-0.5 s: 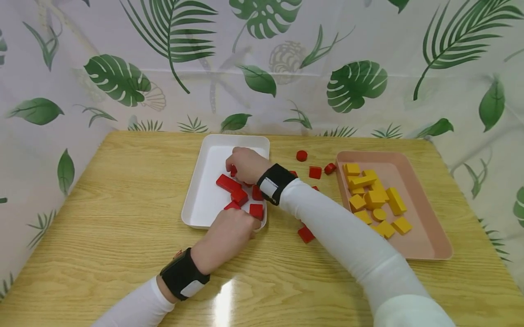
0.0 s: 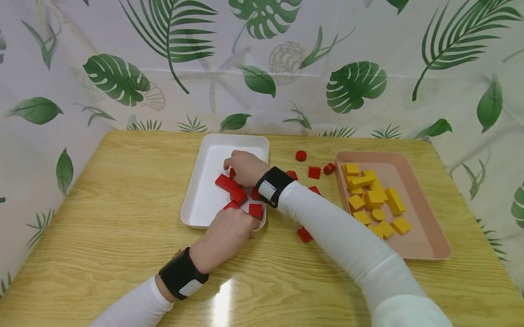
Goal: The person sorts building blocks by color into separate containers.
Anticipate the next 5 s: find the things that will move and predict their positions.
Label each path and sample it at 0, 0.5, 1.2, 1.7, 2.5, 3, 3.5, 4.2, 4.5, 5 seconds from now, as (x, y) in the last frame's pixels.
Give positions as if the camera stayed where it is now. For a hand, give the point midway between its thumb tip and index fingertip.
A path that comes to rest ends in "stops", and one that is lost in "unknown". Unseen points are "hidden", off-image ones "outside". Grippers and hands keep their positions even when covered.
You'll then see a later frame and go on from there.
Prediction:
short red cylinder block: (300, 155) (298, 155) (295, 154) (278, 147) (243, 164) (243, 166) (247, 168) stops
red cube block: (314, 172) (314, 172) (314, 172) (314, 172) (314, 172) (314, 172) (313, 170) (310, 168) (309, 167) (301, 163)
right hand: (241, 173) (262, 151) (299, 157) (282, 154) (250, 167) (251, 170) (270, 160) (310, 171) (309, 175) (302, 169)

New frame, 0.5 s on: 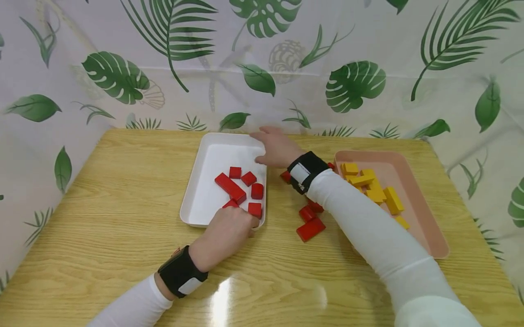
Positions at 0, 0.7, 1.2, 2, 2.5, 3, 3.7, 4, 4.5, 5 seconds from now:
short red cylinder block: (298, 154) (294, 153) (278, 146) (242, 163) (243, 165) (247, 167) stops
red cube block: (313, 171) (313, 171) (313, 171) (313, 171) (313, 171) (311, 170) (309, 167) (308, 166) (300, 162) (260, 156)
right hand: (262, 150) (298, 156) (282, 153) (249, 166) (251, 169) (270, 159) (309, 170) (309, 174) (302, 168) (265, 162)

